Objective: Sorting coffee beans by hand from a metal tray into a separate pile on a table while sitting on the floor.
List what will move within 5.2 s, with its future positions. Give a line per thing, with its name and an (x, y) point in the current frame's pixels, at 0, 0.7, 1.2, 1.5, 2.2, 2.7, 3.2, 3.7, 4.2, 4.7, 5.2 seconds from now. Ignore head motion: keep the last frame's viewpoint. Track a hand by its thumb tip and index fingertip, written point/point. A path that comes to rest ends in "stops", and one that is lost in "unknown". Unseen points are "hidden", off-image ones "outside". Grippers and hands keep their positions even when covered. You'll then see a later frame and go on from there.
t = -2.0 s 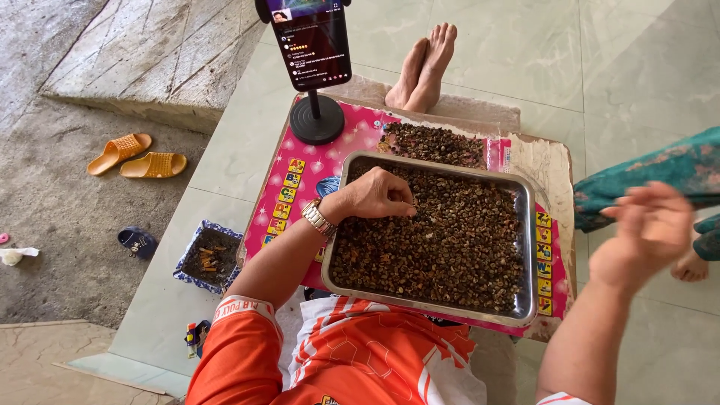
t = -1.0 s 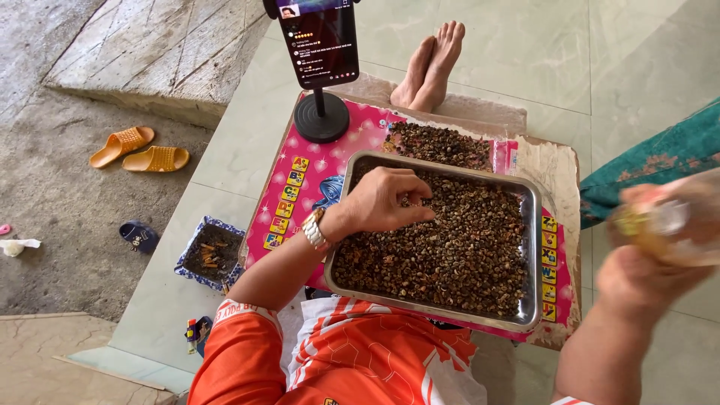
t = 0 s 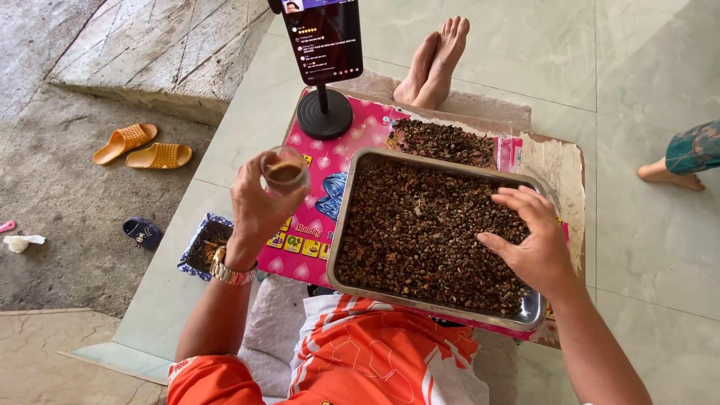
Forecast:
left hand: (308, 185)/(276, 152) (307, 183)/(251, 136) (399, 247)/(403, 233) (408, 226)/(414, 225) (413, 221)/(416, 206) (419, 219)/(422, 209) (422, 201)/(421, 207) (422, 169)/(422, 162) (424, 193)/(419, 193) (410, 219)/(407, 213) (409, 212)/(405, 212)
right hand: (477, 236)/(494, 195) (472, 246)/(486, 214) (438, 245)/(445, 212) (439, 235)/(443, 208) (446, 230)/(446, 225) (438, 235)/(439, 228) (448, 221)/(446, 217) (456, 206)/(454, 206) (460, 159)/(460, 147) (450, 236)/(451, 222) (453, 216)/(457, 214)

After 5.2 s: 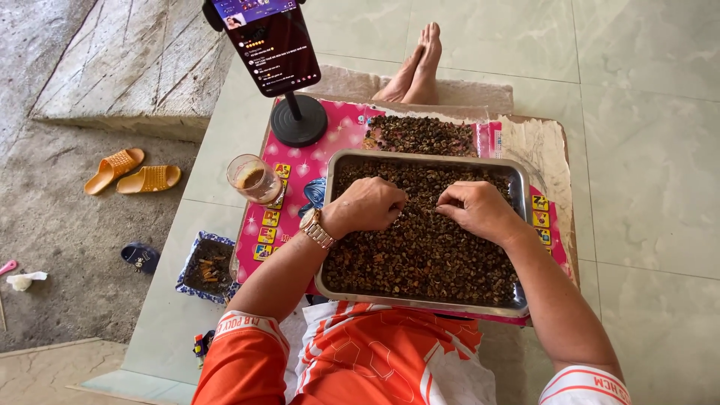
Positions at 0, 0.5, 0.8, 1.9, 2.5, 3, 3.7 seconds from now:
left hand: (394, 210)/(390, 210) (396, 206)/(394, 205) (395, 205)/(393, 206) (397, 233)/(398, 213) (394, 224)/(389, 222) (399, 213)/(394, 214) (406, 161)/(416, 152)
right hand: (437, 209)/(441, 207) (437, 208)/(441, 206) (438, 208)/(441, 207) (429, 227)/(435, 204) (429, 229)/(431, 215) (432, 212)/(434, 210) (453, 215)/(450, 199)

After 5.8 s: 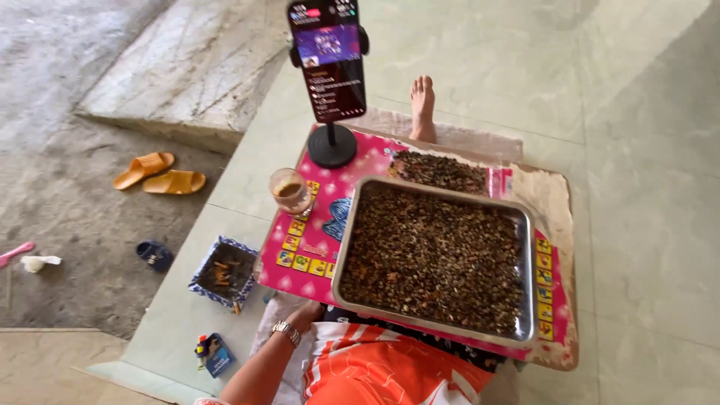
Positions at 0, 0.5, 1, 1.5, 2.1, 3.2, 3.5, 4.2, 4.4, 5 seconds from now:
left hand: (320, 300)/(324, 292) (321, 297)/(323, 309) (322, 376)/(320, 377) (423, 269)/(407, 249) (416, 259)/(415, 243) (414, 242)/(407, 236) (417, 219)/(419, 224) (410, 243)/(402, 239) (414, 238)/(407, 238) (414, 248)/(404, 245)

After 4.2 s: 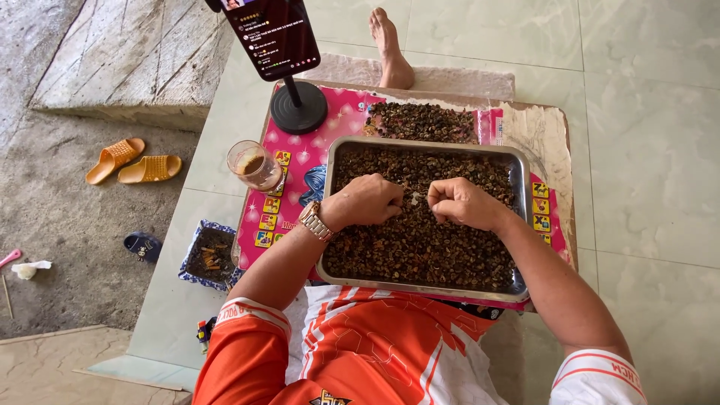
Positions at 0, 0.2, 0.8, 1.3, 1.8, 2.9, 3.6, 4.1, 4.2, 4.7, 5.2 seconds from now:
left hand: (396, 212)/(387, 209) (399, 207)/(392, 207) (400, 217)/(390, 214) (398, 217)/(397, 204) (402, 197)/(397, 201) (418, 179)/(418, 159) (395, 220)/(391, 228) (392, 148)/(392, 137) (390, 183)/(388, 170) (256, 178)/(194, 153) (282, 178)/(235, 149)
right hand: (436, 210)/(438, 216) (420, 220)/(427, 205) (418, 203)/(439, 208) (425, 206)/(428, 186) (425, 189)/(440, 200) (426, 188)/(438, 165) (428, 239)/(428, 239) (430, 225)/(432, 224) (436, 208)/(440, 208) (441, 139)/(452, 111) (454, 216)/(454, 209)

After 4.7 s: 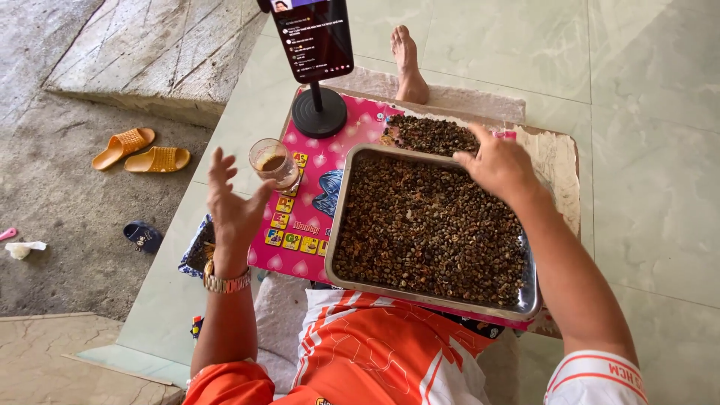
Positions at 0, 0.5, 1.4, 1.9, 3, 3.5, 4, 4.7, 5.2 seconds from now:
clear glass of coffee: (273, 164) (271, 167) (377, 348) (379, 362) (332, 279) (277, 178) (285, 165) stops
left hand: (278, 175)/(217, 146) (299, 177)/(256, 145) (371, 359)/(402, 381) (388, 402)/(394, 367) (371, 306)/(350, 255) (301, 185)/(262, 157) (308, 181)/(261, 141) (420, 222)/(422, 221) (428, 203)/(432, 200)
right hand: (459, 151)/(471, 125) (467, 228)/(467, 222) (479, 239)/(479, 229) (480, 238)/(480, 231) (481, 241)/(483, 230) (475, 239)/(476, 232) (479, 234)/(482, 225) (441, 241)/(443, 222) (459, 207)/(460, 208)

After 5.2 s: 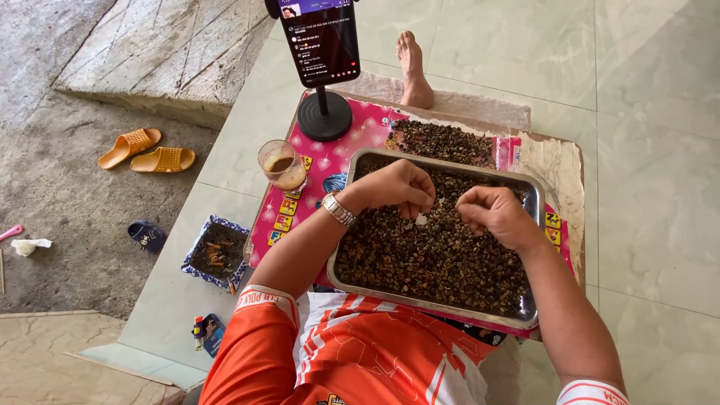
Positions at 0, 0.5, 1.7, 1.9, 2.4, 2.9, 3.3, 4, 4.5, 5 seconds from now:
left hand: (428, 203)/(432, 201) (421, 207)/(422, 205) (403, 220)/(406, 215) (407, 218)/(409, 217) (411, 227)/(409, 215) (412, 227)/(409, 213) (414, 229)/(412, 215) (416, 203)/(415, 205) (413, 205)/(414, 204) (415, 202)/(413, 195)
right hand: (459, 208)/(460, 209) (460, 214)/(460, 215) (457, 201)/(457, 178) (442, 242)/(443, 216) (451, 228)/(449, 227) (458, 187)/(461, 189) (458, 148)/(473, 121) (434, 234)/(434, 231) (455, 175)/(458, 175) (452, 182)/(454, 181)

